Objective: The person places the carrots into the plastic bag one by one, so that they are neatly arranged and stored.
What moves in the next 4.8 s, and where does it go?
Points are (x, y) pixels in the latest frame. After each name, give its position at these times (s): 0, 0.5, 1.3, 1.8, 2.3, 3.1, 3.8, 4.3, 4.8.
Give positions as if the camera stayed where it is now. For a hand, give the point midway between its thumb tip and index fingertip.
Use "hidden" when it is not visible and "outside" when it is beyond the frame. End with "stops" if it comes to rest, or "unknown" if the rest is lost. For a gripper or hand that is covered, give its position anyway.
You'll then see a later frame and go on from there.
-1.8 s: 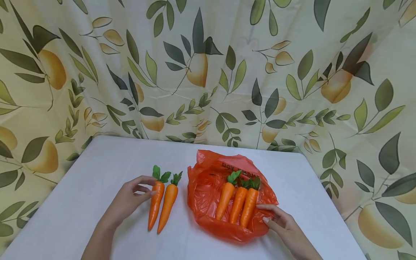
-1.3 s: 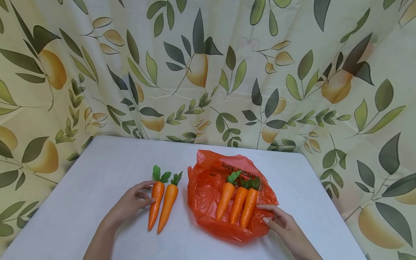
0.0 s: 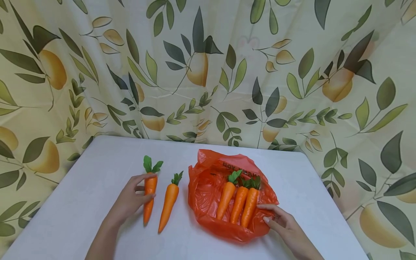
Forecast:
orange carrot with broad green leaves: (150, 194) (155, 185) (169, 176) (181, 176) (197, 177) (218, 180) (225, 189) (223, 194) (222, 194)
left hand: (163, 184) (169, 176) (183, 170) (196, 168) (212, 170) (233, 174) (239, 182) (236, 189) (234, 188)

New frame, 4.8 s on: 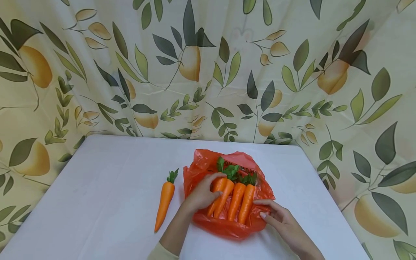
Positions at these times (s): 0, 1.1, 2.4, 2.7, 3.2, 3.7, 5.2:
left hand: (231, 184) (228, 184) (232, 177) (231, 178) (214, 178) (187, 175) (177, 190)

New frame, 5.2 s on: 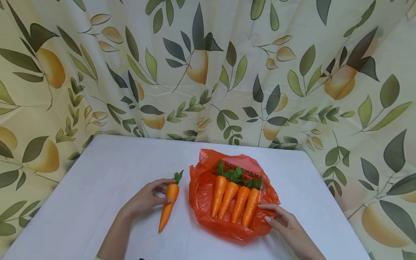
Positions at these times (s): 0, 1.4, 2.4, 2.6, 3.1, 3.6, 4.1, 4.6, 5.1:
orange carrot with small green leaves: (170, 202) (166, 198) (170, 184) (171, 182) (179, 178) (190, 176) (204, 178) (221, 186) (231, 189)
left hand: (182, 191) (178, 187) (181, 173) (182, 171) (190, 166) (202, 164) (217, 166) (234, 176) (244, 179)

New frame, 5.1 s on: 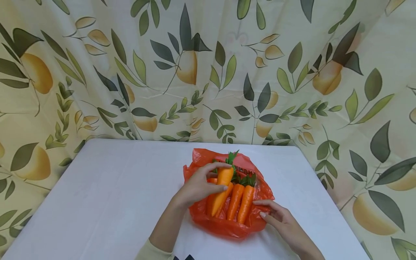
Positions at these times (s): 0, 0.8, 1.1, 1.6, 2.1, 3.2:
orange carrot with small green leaves: (222, 187) (212, 186) (207, 185) (204, 186) stops
left hand: (237, 177) (226, 177) (221, 177) (216, 180) (214, 181) (217, 180)

